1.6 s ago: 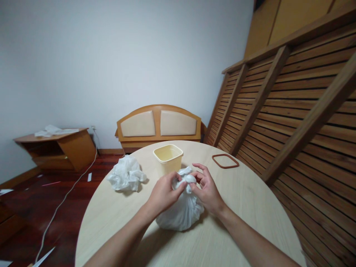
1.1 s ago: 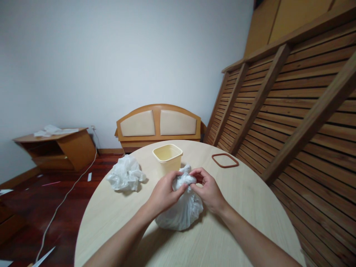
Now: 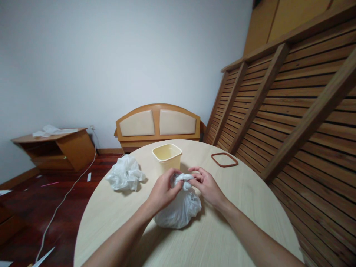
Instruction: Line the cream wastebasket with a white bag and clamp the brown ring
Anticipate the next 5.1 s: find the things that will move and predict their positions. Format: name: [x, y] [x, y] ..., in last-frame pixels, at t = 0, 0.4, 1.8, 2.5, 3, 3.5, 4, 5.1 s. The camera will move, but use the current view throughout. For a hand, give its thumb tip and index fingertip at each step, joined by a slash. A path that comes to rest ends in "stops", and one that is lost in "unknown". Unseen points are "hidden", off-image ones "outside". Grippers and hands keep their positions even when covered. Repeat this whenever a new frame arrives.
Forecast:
knotted full white plastic bag: [179, 205] [180, 207] [181, 206] [182, 206] [181, 206] [184, 208] [186, 209] [196, 193]
left hand: [182, 181]/[182, 176] [182, 182]/[184, 181] [181, 179]/[183, 181] [183, 182]/[183, 181] [182, 181]/[184, 183] [186, 179]/[186, 184] [185, 179]/[182, 186] [184, 186]/[183, 180]
right hand: [186, 180]/[188, 171] [187, 184]/[187, 173] [185, 186]/[186, 171] [184, 183]/[185, 175] [187, 182]/[182, 179] [185, 189]/[183, 179] [186, 190]/[185, 186] [199, 174]/[197, 167]

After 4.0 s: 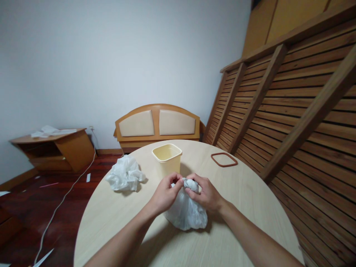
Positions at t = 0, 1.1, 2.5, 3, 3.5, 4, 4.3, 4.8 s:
knotted full white plastic bag: [186, 209] [197, 192] [235, 181] [249, 179] stops
cream wastebasket: [167, 158] [167, 158] [168, 162] [171, 162] [183, 169] [183, 170] [183, 168] [183, 166]
left hand: [186, 179]/[183, 186] [184, 186]/[183, 179] [165, 167]/[165, 158] [165, 166]/[164, 162] [172, 172]/[172, 171] [172, 172]/[174, 163] [152, 168]/[149, 161] [147, 180]/[145, 174]
right hand: [186, 190]/[185, 186] [199, 174]/[197, 167] [228, 176]/[230, 170] [235, 170]/[242, 166] [197, 175]/[197, 160] [196, 173]/[194, 161] [194, 174]/[195, 160] [194, 174]/[191, 160]

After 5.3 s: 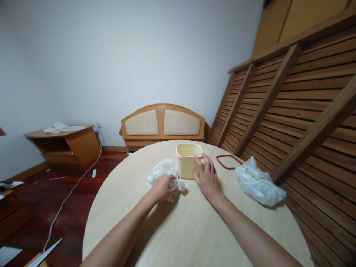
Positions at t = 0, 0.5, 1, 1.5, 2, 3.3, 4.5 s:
empty white plastic bag: [165, 176] [173, 182] [183, 187] [184, 192] [193, 192] [178, 190] [192, 190]
left hand: [177, 188]/[177, 182] [180, 188]/[182, 180] [179, 174]/[176, 175] [172, 177]/[168, 168] [167, 175]/[167, 171] [172, 169]/[172, 167] [172, 184]/[172, 163]
right hand: [195, 170]/[195, 155] [189, 188]/[189, 185] [202, 171]/[200, 172] [199, 188]/[193, 178] [215, 170]/[207, 171] [185, 200]/[186, 170] [209, 190]/[196, 171]

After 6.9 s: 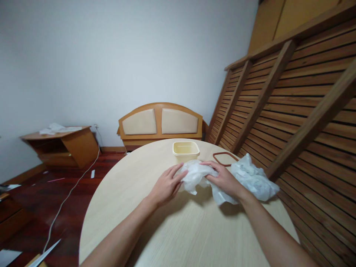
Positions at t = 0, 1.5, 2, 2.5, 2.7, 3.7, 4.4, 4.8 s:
cream wastebasket: [186, 152] [183, 160] [179, 163] [181, 165] [184, 167] [181, 164] [173, 161] [185, 162]
empty white plastic bag: [201, 179] [216, 173] [203, 171] [200, 178] [201, 181] [198, 180] [190, 167] [198, 186]
left hand: [181, 182]/[189, 171] [177, 171]/[180, 171] [178, 180]/[181, 180] [184, 187]/[186, 185] [186, 190]/[188, 191] [178, 186]/[181, 186] [169, 173]/[172, 173] [175, 181]/[180, 181]
right hand: [206, 176]/[198, 165] [232, 159]/[232, 157] [211, 166]/[210, 164] [205, 168]/[200, 165] [204, 170]/[198, 165] [196, 181]/[191, 170] [204, 178]/[200, 175] [206, 171]/[202, 170]

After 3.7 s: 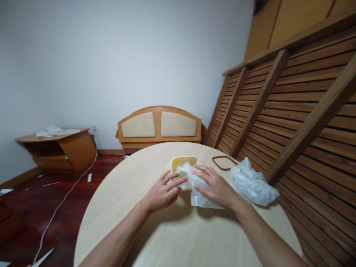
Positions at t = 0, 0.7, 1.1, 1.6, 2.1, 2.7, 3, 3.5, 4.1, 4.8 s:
cream wastebasket: [181, 169] [172, 165] [185, 167] [189, 174] [189, 174] [189, 174] [189, 174] [189, 174] [180, 182] [179, 187]
empty white plastic bag: [198, 185] [190, 171] [198, 192] [202, 208] [198, 203] [187, 198] [188, 199] [193, 201] [181, 191] [188, 190]
left hand: [178, 191]/[181, 191] [169, 177]/[172, 178] [175, 186]/[180, 186] [178, 194]/[186, 194] [182, 194]/[184, 189] [170, 177]/[170, 173] [170, 178]/[171, 174] [179, 187]/[181, 183] [163, 174]/[162, 177] [170, 179]/[173, 180]
right hand: [196, 186]/[191, 174] [204, 183]/[200, 180] [205, 176]/[202, 175] [205, 173]/[204, 171] [206, 170]/[205, 172] [200, 176]/[198, 176] [199, 177]/[197, 177] [201, 175]/[199, 175] [194, 182]/[196, 179] [209, 164]/[208, 163]

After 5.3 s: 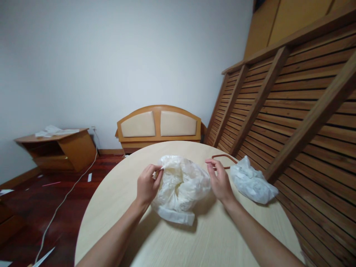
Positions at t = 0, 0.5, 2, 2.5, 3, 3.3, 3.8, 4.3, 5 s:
cream wastebasket: [175, 181] [174, 176] [176, 176] [181, 175] [185, 179] stops
empty white plastic bag: [180, 188] [174, 178] [177, 181] [181, 175] [185, 171] [186, 168] [185, 169] [190, 176] [188, 180]
left hand: [162, 170]/[162, 171] [156, 166]/[155, 170] [162, 168]/[161, 174] [160, 169]/[158, 162] [168, 181]/[168, 166] [164, 176]/[167, 171] [166, 184]/[168, 183] [177, 196]/[180, 199] [170, 177]/[168, 175]
right hand: [207, 165]/[204, 163] [197, 187]/[192, 175] [186, 189]/[182, 183] [200, 173]/[194, 171] [206, 170]/[201, 164] [186, 195]/[182, 186] [206, 176]/[202, 176] [201, 186]/[203, 188] [195, 178]/[197, 175]

